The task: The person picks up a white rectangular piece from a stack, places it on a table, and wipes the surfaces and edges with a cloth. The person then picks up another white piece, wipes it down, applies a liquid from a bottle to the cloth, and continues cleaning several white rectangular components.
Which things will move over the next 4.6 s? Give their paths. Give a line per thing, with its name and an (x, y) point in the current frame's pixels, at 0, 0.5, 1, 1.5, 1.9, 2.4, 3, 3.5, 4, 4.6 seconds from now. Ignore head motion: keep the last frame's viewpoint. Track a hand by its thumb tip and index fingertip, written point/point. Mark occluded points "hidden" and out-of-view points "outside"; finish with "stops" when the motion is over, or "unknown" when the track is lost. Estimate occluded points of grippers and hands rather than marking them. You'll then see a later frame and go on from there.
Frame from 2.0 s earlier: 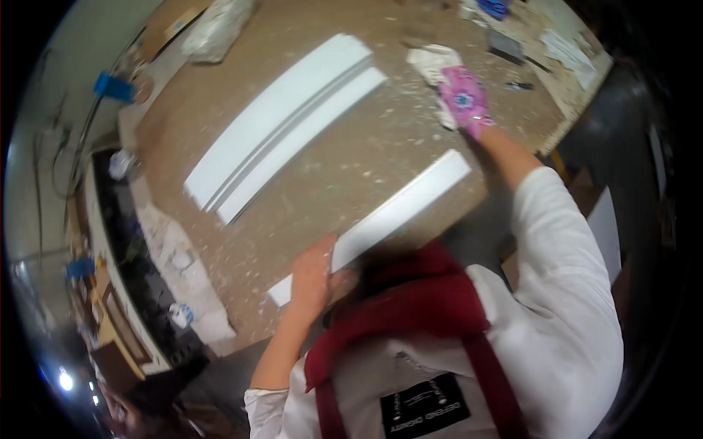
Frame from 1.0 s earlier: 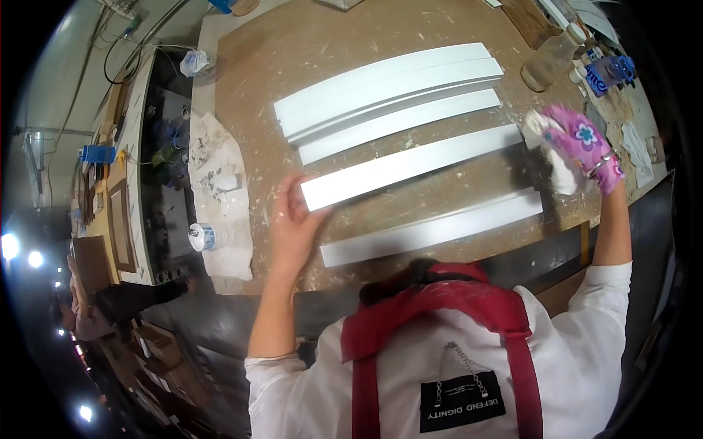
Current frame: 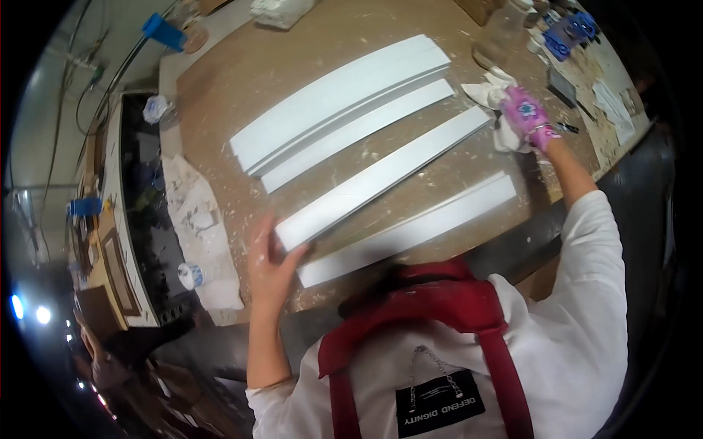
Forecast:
white cloth rag: (497, 104) (329, 162) (475, 83) (495, 103) (495, 103) (495, 103) (496, 106) (471, 115) (463, 102) (476, 117)
long white strip: (384, 175) (367, 190) (381, 172) (368, 198) (388, 232) (401, 229) (408, 234) stops
long white strip: (354, 131) (354, 131) (354, 131) (354, 131) (354, 131) (354, 131) (369, 136) (371, 152) (371, 177) (370, 163)
left hand: (296, 245)/(270, 212) (289, 234)/(310, 252) (293, 245)/(288, 225) (277, 254)/(275, 235) (292, 269)/(295, 270) (319, 285)/(312, 260) (299, 208)/(268, 185) (306, 227)/(289, 204) (297, 265)/(283, 238) (271, 233)/(276, 223)
right hand: (500, 104)/(497, 92) (367, 189)/(352, 166) (483, 112)/(479, 82) (448, 175)/(433, 146) (449, 224)/(440, 195) (448, 228)/(434, 198) (503, 106)/(500, 89) (462, 120)/(461, 101) (453, 103)/(452, 97) (467, 100)/(467, 88)

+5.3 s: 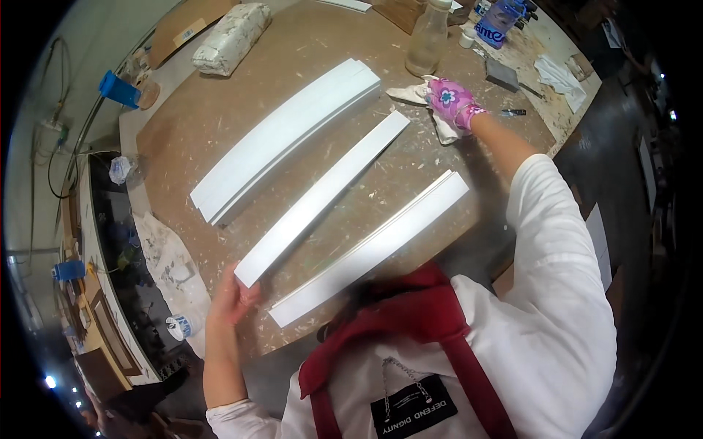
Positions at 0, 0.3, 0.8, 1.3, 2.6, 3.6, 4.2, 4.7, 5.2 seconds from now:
white cloth rag: (426, 104) (352, 153) (433, 110) (433, 110) (393, 122) (286, 182) (412, 96) (327, 176) (371, 126)
long white strip: (321, 195) (308, 206) (318, 204) (369, 266) (373, 258) stops
long white strip: hidden hidden hidden (270, 149) (266, 167) (303, 206) (322, 179) (304, 211) (312, 197)
left hand: (238, 260)/(252, 274) (235, 262)/(248, 272) (235, 259)/(256, 277) (270, 324)/(265, 324) (222, 233)/(195, 217) (271, 258)/(214, 226) (246, 257)/(253, 252) (259, 264)/(281, 266) (238, 260)/(259, 261)
right hand: (426, 96)/(431, 89) (377, 142)/(374, 127) (362, 181)/(336, 148) (402, 257)/(381, 229) (411, 106)/(394, 90) (322, 200)/(317, 189) (418, 99)/(417, 90) (349, 180)/(339, 164) (382, 127)/(387, 127)

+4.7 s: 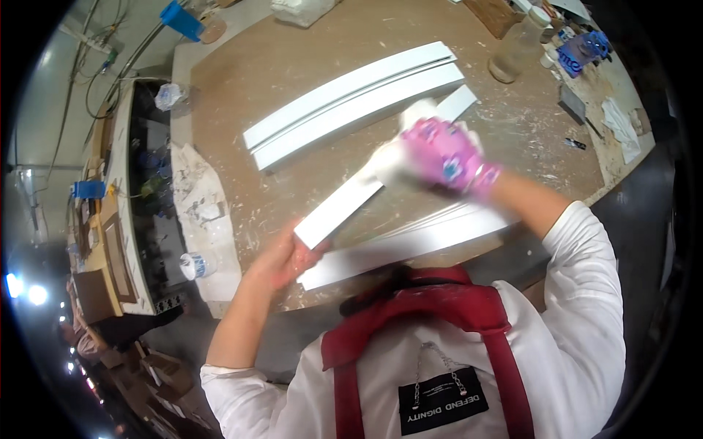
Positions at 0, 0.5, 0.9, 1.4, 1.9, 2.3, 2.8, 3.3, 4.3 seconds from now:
white cloth rag: (398, 148) (450, 113) (491, 108) (522, 121) (522, 121) (522, 121) (504, 116) (523, 102) (345, 227)
long white strip: (371, 176) (379, 165) (373, 167) (369, 213) (435, 232) (434, 231) (422, 240) stops
long white strip: hidden hidden hidden hidden hidden hidden hidden (349, 103) (430, 142)
long white strip: hidden hidden hidden hidden hidden hidden hidden (346, 81) (382, 140)
left hand: (303, 218)/(326, 225) (281, 209)/(302, 215) (276, 211)/(298, 220) (274, 278)/(277, 246) (321, 287)/(317, 257) (306, 287)/(313, 261) (257, 177)/(233, 148) (262, 174)/(246, 149) (320, 235)/(303, 209)
right hand: (417, 159)/(411, 140) (461, 118)/(464, 119) (498, 106)/(496, 93) (437, 197)/(429, 163) (466, 233)/(454, 203) (460, 234)/(450, 207) (518, 138)/(523, 108) (533, 100)/(535, 89) (381, 204)/(354, 173)

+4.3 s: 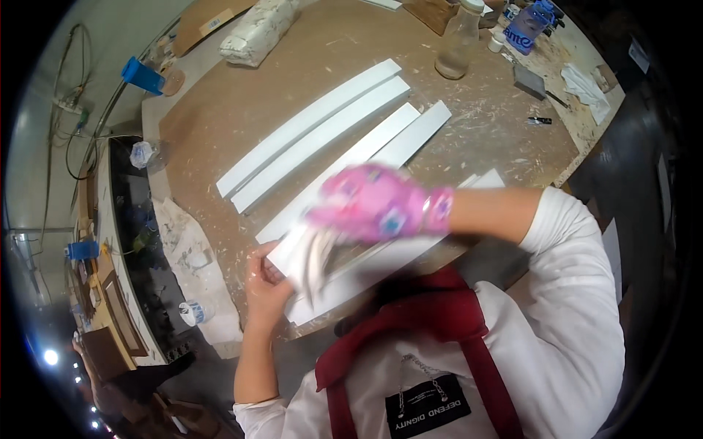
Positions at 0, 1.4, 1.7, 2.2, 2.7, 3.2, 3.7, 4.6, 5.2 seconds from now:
white cloth rag: (314, 258) (459, 100) (460, 104) (243, 253) (460, 100) (461, 108) (461, 108) (461, 108) (454, 103)
long white strip: (387, 159) (337, 200) (347, 181) (370, 174) (354, 177) (331, 243) (371, 270) (383, 258) (382, 266)
long white strip: (338, 167) (338, 167) (338, 167) (338, 167) (338, 167) (338, 167) (338, 167) (338, 167) (315, 189)
left hand: (298, 267)/(279, 246) (259, 241)/(283, 244) (274, 249)/(272, 228) (291, 267)/(277, 238) (288, 252)/(270, 223) (270, 305)/(251, 277) (308, 316)/(288, 289) (269, 292)/(296, 281) (270, 249)/(250, 231)
right hand: (347, 229)/(316, 205) (403, 151)/(381, 121) (483, 110)/(476, 87) (288, 265)/(268, 245) (468, 105)/(469, 91) (399, 222)/(379, 178) (427, 247)/(397, 221) (488, 180)/(473, 168) (470, 102)/(469, 77)

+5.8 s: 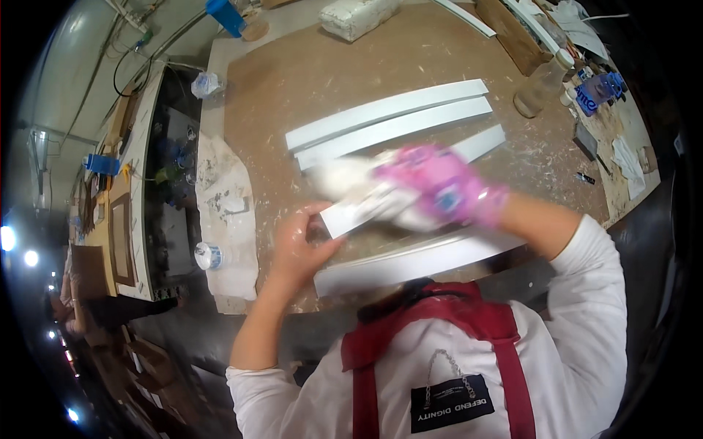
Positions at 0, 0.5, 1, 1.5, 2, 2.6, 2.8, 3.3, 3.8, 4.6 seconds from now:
white cloth rag: (368, 192) (376, 196) (492, 151) (490, 150) (490, 151) (430, 164) (316, 198) (426, 166) (354, 201) (347, 215)
long white strip: (406, 179) (417, 175) (402, 175) (405, 177) (406, 177) (409, 173) (419, 163) (411, 183) (440, 171) (426, 176)
left hand: (338, 237)/(328, 212) (339, 242)/(329, 214) (329, 215)/(326, 201) (331, 215)/(331, 206) (334, 214)/(331, 206) (335, 221)/(325, 196) (332, 218)/(323, 194) (325, 218)/(324, 208) (345, 236)/(327, 201) (343, 231)/(314, 196)
right hand: (404, 211)/(377, 174) (399, 201)/(387, 187) (497, 153)/(489, 130) (498, 155)/(491, 130) (497, 153)/(492, 133) (436, 165)/(433, 153) (345, 214)/(336, 197) (439, 171)/(435, 151) (367, 214)/(363, 210) (341, 217)/(344, 210)

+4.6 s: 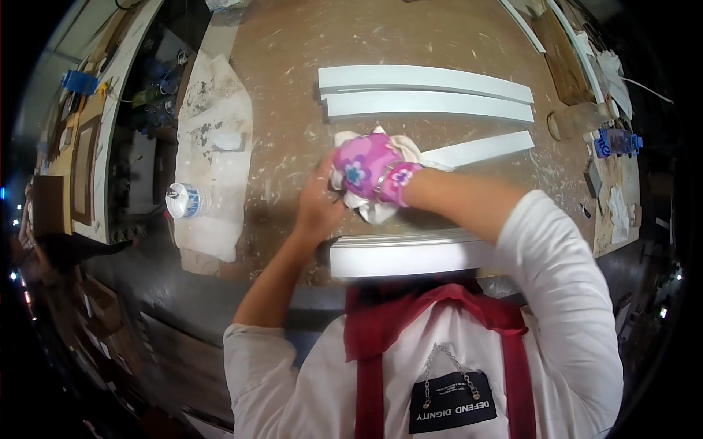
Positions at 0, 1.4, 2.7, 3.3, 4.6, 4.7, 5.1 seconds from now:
white cloth rag: (373, 181) (391, 164) (506, 151) (542, 156) (603, 181) (603, 181) (561, 154)
long white strip: (442, 159) (449, 165) (427, 164) (419, 165) (448, 248) stops
left hand: (356, 197)/(332, 150) (335, 184)/(329, 156) (322, 167)/(326, 197) (296, 165)/(304, 176) (331, 258)/(338, 211) (304, 202)/(300, 162) (335, 128)/(326, 92)
right hand: (358, 181)/(362, 173) (360, 171)/(351, 164) (491, 153)/(482, 135) (537, 163)/(536, 149) (506, 255)/(515, 211) (537, 202)/(548, 163) (541, 173)/(545, 153)

